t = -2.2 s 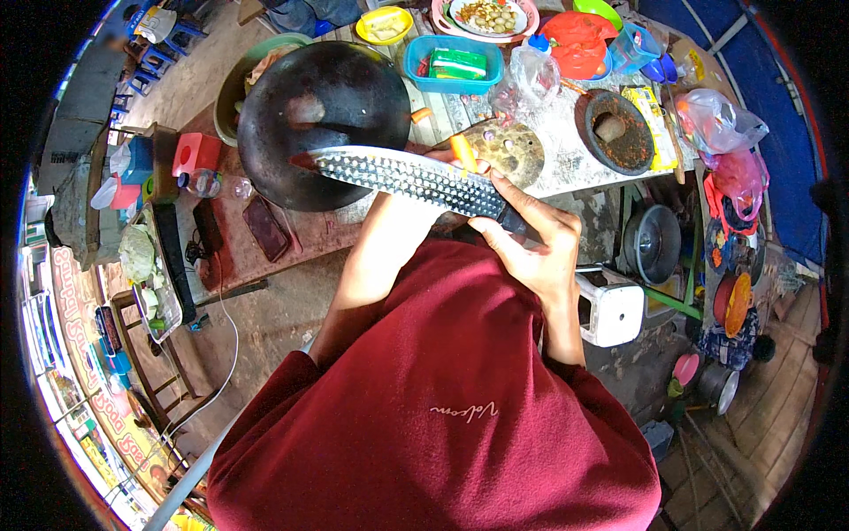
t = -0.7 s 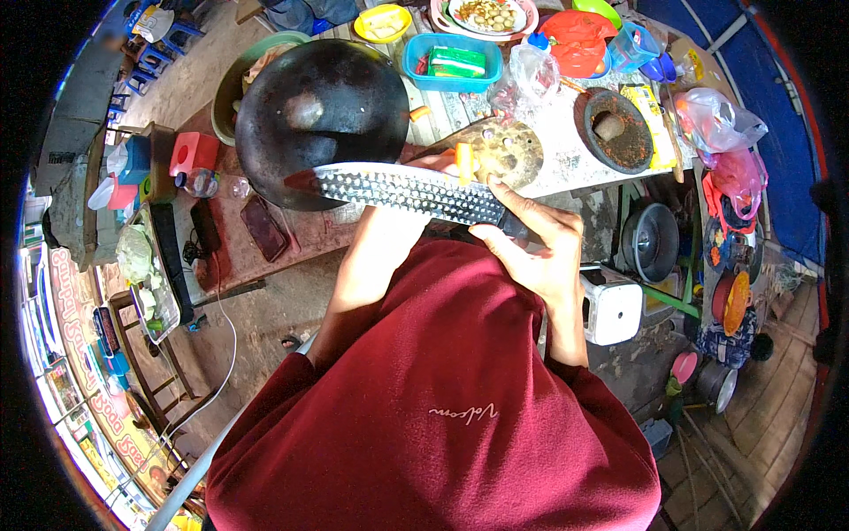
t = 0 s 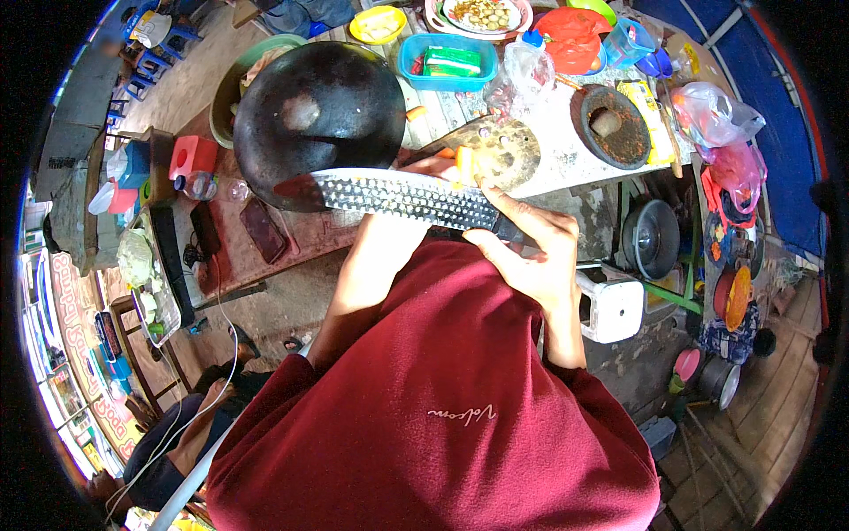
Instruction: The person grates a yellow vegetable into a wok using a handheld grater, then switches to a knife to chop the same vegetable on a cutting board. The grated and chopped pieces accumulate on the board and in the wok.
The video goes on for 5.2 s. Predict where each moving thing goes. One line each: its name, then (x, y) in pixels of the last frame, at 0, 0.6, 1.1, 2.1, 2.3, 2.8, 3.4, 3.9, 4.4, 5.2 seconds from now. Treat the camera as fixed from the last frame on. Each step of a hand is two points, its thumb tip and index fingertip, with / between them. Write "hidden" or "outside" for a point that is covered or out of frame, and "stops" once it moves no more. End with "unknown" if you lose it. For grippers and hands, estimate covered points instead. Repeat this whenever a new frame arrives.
large dimpled knife with black handle: (409, 196) (419, 192) (421, 197) (453, 159) (426, 193) (427, 188) (456, 161) (424, 183) stops
orange carrot piece: (466, 163) (469, 167) (471, 171) (457, 199) (467, 171) (470, 163) (463, 195) (469, 158) stops
left hand: (423, 177)/(450, 165) (440, 186)/(447, 165) (435, 192)/(457, 176) (443, 190)/(457, 185) (437, 185)/(452, 166) (438, 186)/(455, 165) (458, 184)/(469, 170) (449, 168)/(465, 160) (453, 172)/(461, 163) (451, 183)/(461, 168)
right hand: (472, 236)/(489, 185) (481, 233)/(501, 183) (485, 233)/(503, 185) (506, 211)/(530, 168) (490, 235)/(507, 187) (488, 231)/(507, 185) (509, 212)/(532, 171) (483, 230)/(502, 184) stops

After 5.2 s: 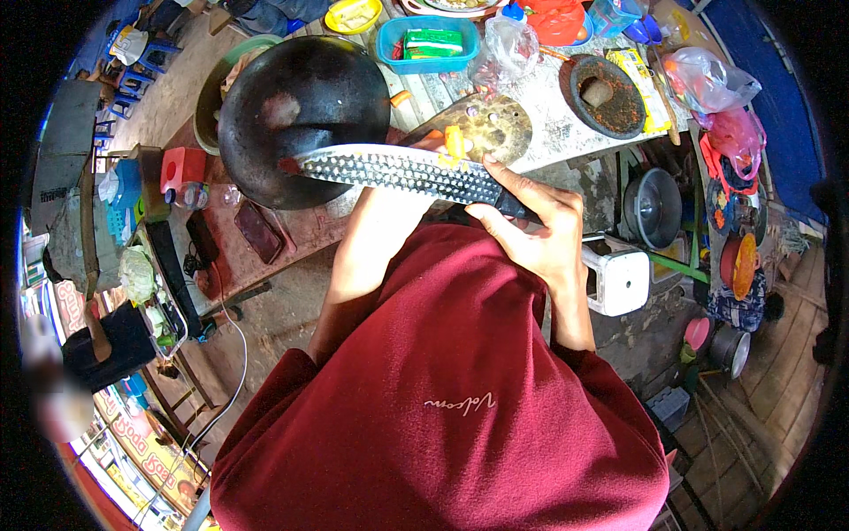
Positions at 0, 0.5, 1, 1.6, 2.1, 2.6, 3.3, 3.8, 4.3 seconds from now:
large dimpled knife with black handle: (409, 173) (430, 152) (405, 184) (421, 157) (414, 186) (417, 182) (426, 151) (433, 152) (411, 179)
orange carrot piece: (455, 143) (455, 147) (454, 150) (451, 139) (458, 154) (454, 152) (456, 185) (457, 183) (460, 144)
left hand: (438, 166)/(448, 150) (447, 184)/(448, 159) (433, 161)/(447, 147) (439, 185)/(440, 158) (410, 166)/(443, 152) (436, 175)/(448, 161) (447, 186)/(454, 164) (445, 180)/(448, 164) (435, 164)/(445, 142)
right hand: (474, 210)/(490, 160) (493, 197)/(511, 150) (474, 220)/(484, 167) (483, 204)/(501, 155) (483, 221)/(495, 171) (482, 219)/(498, 169) (493, 203)/(508, 158) (495, 205)/(512, 159) (478, 218)/(490, 169)

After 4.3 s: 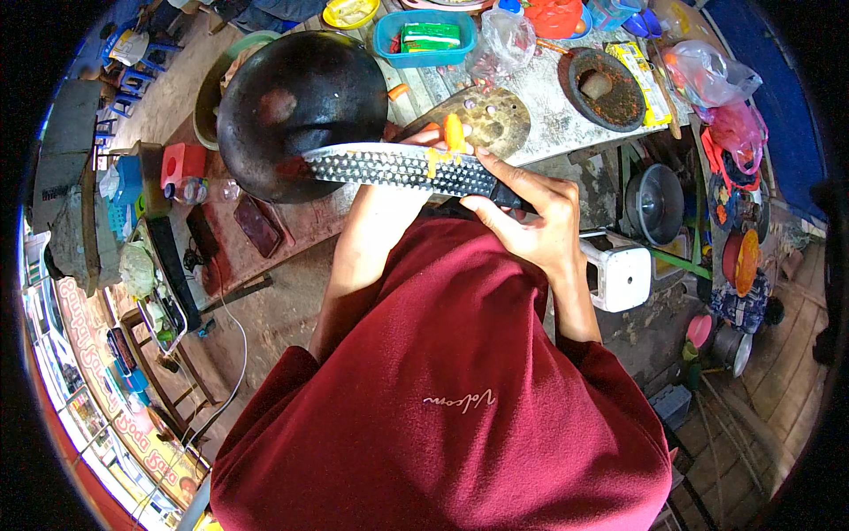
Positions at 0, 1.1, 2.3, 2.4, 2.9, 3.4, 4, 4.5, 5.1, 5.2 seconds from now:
large dimpled knife with black handle: (405, 169) (407, 167) (405, 149) (433, 124) (404, 156) (408, 144) (412, 171) (425, 155) (408, 148) (407, 146)
orange carrot piece: (455, 134) (449, 134) (441, 122) (439, 152) (438, 132) (441, 132) (456, 145) (449, 138) (453, 139) (455, 137)
left hand: (430, 155)/(440, 133) (434, 161)/(442, 135) (422, 151)/(436, 138) (422, 152)/(434, 144) (425, 160)/(434, 143) (434, 178)/(438, 155) (425, 177)/(434, 154) (431, 178)/(430, 149) (433, 169)/(436, 139) (434, 171)/(438, 141)
right hand: (473, 207)/(484, 158) (470, 203)/(481, 153) (478, 185)/(491, 136) (492, 173)/(508, 128) (468, 189)/(483, 140) (480, 187)/(496, 138) (479, 205)/(490, 153) (493, 193)/(502, 145) (479, 188)/(489, 142) (478, 188)/(488, 141)

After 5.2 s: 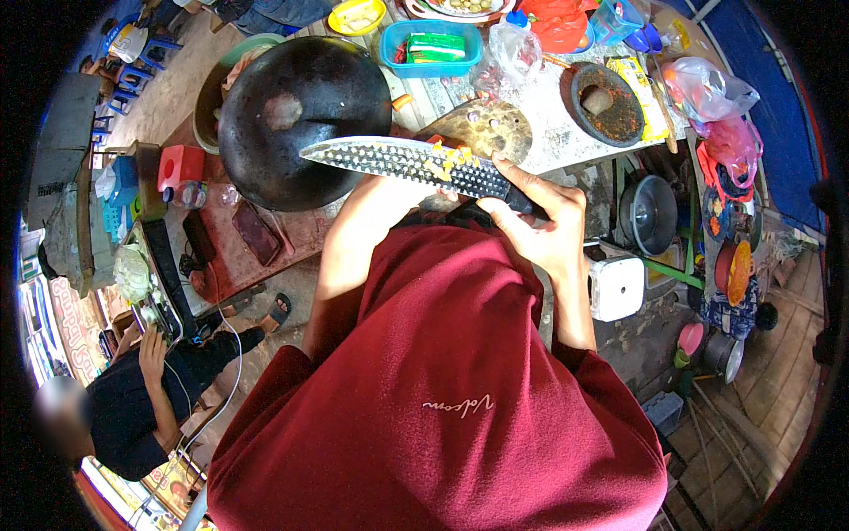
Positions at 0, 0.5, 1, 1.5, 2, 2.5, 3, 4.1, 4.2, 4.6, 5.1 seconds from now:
large dimpled knife with black handle: (418, 162) (416, 158) (439, 139) (407, 163) (406, 163) (406, 165) (408, 165) (407, 175) (407, 175) (431, 156) (434, 150)
orange carrot piece: (463, 153) (458, 159) (453, 166) (456, 136) (460, 140) (464, 143) (463, 144) (460, 145) (459, 146) (455, 142) hidden
left hand: (441, 186)/(445, 156) (452, 178)/(459, 164) (440, 167)/(445, 155) (456, 163)/(463, 137) (451, 164)/(457, 154) (452, 175)/(455, 162) (452, 170)/(456, 156) (443, 172)/(446, 150) (443, 174)/(446, 154) (447, 181)/(446, 152) (447, 194)/(456, 164)
right hand: (487, 206)/(499, 160) (482, 198)/(495, 154) (497, 189)/(509, 150) (466, 204)/(481, 156) (469, 204)/(483, 157) (473, 205)/(486, 160) (471, 204)/(484, 159) (473, 211)/(482, 164) (474, 210)/(484, 164) (489, 199)/(503, 156) (489, 198)/(504, 157)

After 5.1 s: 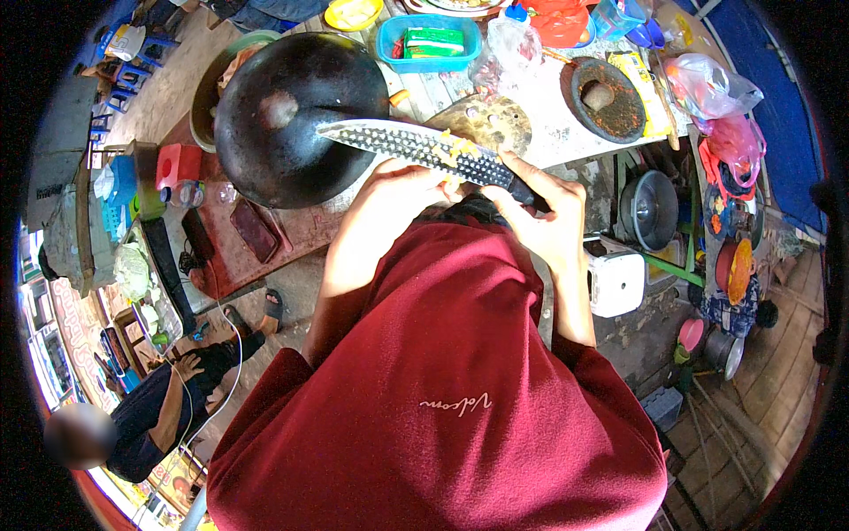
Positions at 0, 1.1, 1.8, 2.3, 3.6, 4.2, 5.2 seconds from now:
large dimpled knife with black handle: (430, 149) (406, 168) (447, 135) (405, 169) (451, 129) (399, 170) (401, 168)
orange carrot piece: hidden (460, 150) (454, 168) (459, 143) (447, 153) (459, 140) (459, 144)
left hand: (444, 192)/(452, 162) (445, 186)/(445, 162) (444, 189)/(454, 169) (446, 169)/(451, 147) (442, 181)/(452, 160) (444, 172)/(448, 156) (448, 177)/(449, 152)
right hand: (485, 197)/(501, 155) (471, 207)/(486, 161) (505, 188)/(519, 151) (471, 209)/(482, 165) (502, 190)/(523, 148) (463, 208)/(476, 157) (470, 209)/(481, 162)

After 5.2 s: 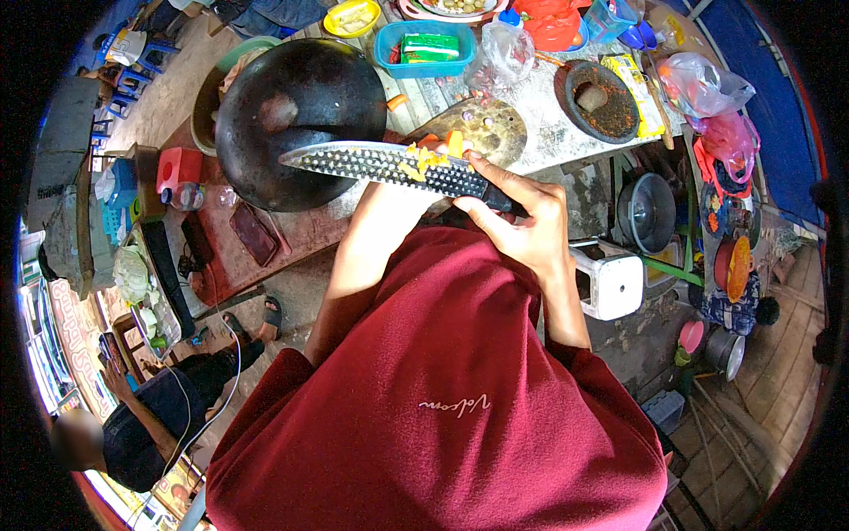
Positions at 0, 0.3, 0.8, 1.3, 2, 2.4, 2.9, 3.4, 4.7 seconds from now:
large dimpled knife with black handle: (398, 166) (409, 161) (437, 141) (447, 132) (417, 156) (400, 171) (401, 176) (412, 165) (394, 173)
orange carrot piece: (455, 145) (458, 143) (449, 165) (453, 161) (450, 145) stops
left hand: (445, 176)/(445, 153) (453, 187)/(453, 155) (449, 180)/(458, 165) (452, 183)/(465, 163) (441, 173)/(451, 148) (444, 175)/(450, 152) (446, 174)/(447, 153) stops
right hand: (466, 206)/(476, 159) (473, 204)/(486, 157) (492, 191)/(512, 152) (501, 186)/(519, 149) unknown

